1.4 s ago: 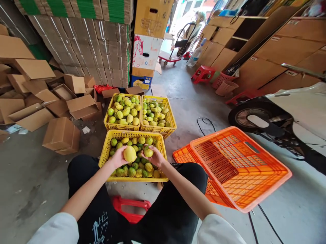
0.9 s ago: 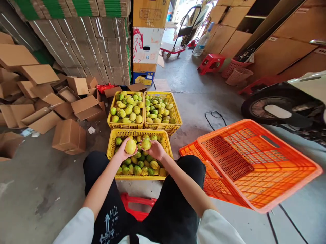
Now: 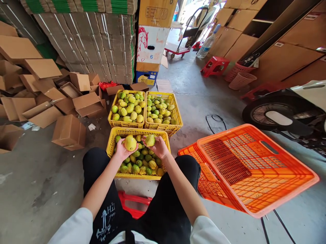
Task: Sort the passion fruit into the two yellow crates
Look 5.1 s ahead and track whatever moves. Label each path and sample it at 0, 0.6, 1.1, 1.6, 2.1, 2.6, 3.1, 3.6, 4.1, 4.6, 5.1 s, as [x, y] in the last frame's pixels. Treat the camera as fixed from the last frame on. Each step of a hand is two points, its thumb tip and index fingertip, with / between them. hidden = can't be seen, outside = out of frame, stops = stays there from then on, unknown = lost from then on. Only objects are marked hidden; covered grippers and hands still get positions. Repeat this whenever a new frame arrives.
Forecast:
large yellow fruit: [130, 143] [132, 156] [132, 151] [127, 150] [127, 152] [130, 149] [127, 149] [126, 149] [130, 147] [125, 150] [131, 145]
small green-yellow fruit: [150, 140] [151, 155] [150, 151] [149, 148] [151, 149] [148, 144] [150, 146] [152, 148] [149, 146] [151, 150] [150, 146]
left hand: [126, 137]/[133, 137] [133, 148]/[136, 149] [130, 143]/[132, 142] [122, 143]/[129, 142] [127, 144]/[128, 144] [125, 144]/[129, 142] [124, 142]/[126, 142] [123, 142]/[125, 142] [124, 142]/[130, 140] [123, 143]/[126, 142] [125, 140]/[130, 139]
right hand: [153, 135]/[151, 135] [150, 146]/[150, 147] [149, 144]/[148, 144] [152, 145]/[149, 140] [151, 143]/[151, 141] stops

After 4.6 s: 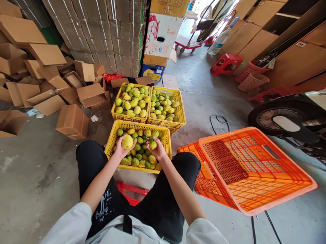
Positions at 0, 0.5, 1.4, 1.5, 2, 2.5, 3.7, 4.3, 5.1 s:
large yellow fruit: [127, 142] [133, 138] [129, 140] [127, 141] [134, 139] [123, 140] [129, 139] [131, 139] [127, 137]
small green-yellow fruit: [153, 144] [152, 140] [149, 140] [154, 144] [151, 140] [154, 143] [149, 138] [153, 141] [152, 137]
right hand: [153, 137]/[152, 136] [155, 136]/[153, 135] [154, 136]/[151, 135] [154, 137]/[152, 137] [157, 138]/[154, 134] [155, 136]/[155, 137] [155, 139]/[151, 133] [162, 134]/[155, 134] [157, 135]/[155, 130]

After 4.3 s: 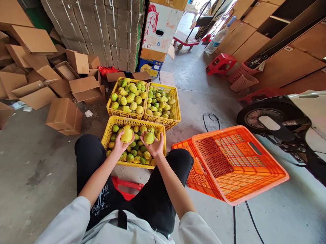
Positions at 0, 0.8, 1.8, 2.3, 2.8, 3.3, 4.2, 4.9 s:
right hand: [158, 130]/[151, 131] [153, 131]/[151, 127] [150, 132]/[148, 131] [152, 134]/[148, 130] [151, 133]/[149, 132] [149, 135]/[147, 133] [146, 136]/[145, 135] [150, 134]/[147, 131]

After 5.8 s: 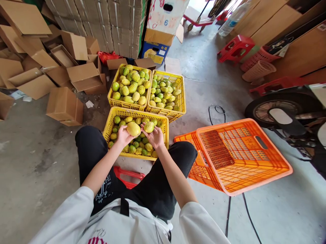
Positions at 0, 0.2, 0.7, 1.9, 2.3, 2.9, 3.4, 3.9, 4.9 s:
large yellow fruit: [133, 129] [134, 129] [125, 130] [123, 129] [124, 129] [131, 129] [127, 129] [127, 128] [130, 128]
left hand: [127, 124]/[133, 122] [128, 123]/[133, 124] [123, 122]/[125, 122] [118, 125]/[122, 122] [118, 125]/[122, 122] [128, 122]/[129, 120] [121, 121]/[129, 121] [124, 121]/[128, 120] [126, 122]/[130, 121]

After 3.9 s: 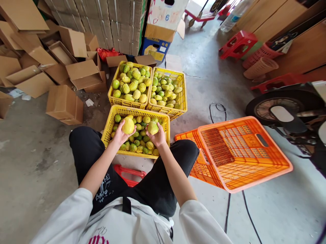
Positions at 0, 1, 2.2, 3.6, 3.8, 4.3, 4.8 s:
small green-yellow fruit: [153, 127] [152, 128] [151, 129] [148, 129] [148, 131] [149, 132] [146, 131]
right hand: [156, 122]/[152, 122] [155, 124]/[154, 121] [153, 124]/[152, 122] [152, 128]/[149, 122] [149, 128]/[147, 123] [149, 128]/[148, 126] [151, 125]/[148, 124]

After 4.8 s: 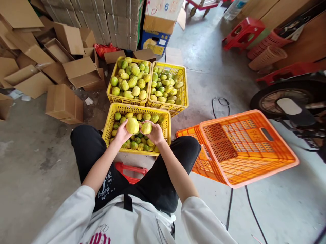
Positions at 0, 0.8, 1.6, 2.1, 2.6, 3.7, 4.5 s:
small green-yellow fruit: [146, 128] [149, 129] [149, 128] [148, 129] [150, 127] [145, 141] [148, 134]
left hand: [128, 119]/[132, 119] [129, 120]/[131, 119] [126, 119]/[131, 118] [127, 120]/[129, 120] [125, 120]/[130, 117] [125, 122]/[129, 122] [127, 124]/[130, 125]
right hand: [151, 123]/[148, 121] [151, 122]/[150, 122] [151, 121]/[150, 120] [149, 123]/[147, 121] [153, 121]/[150, 120] [146, 132]/[149, 134] [146, 130]/[149, 130]

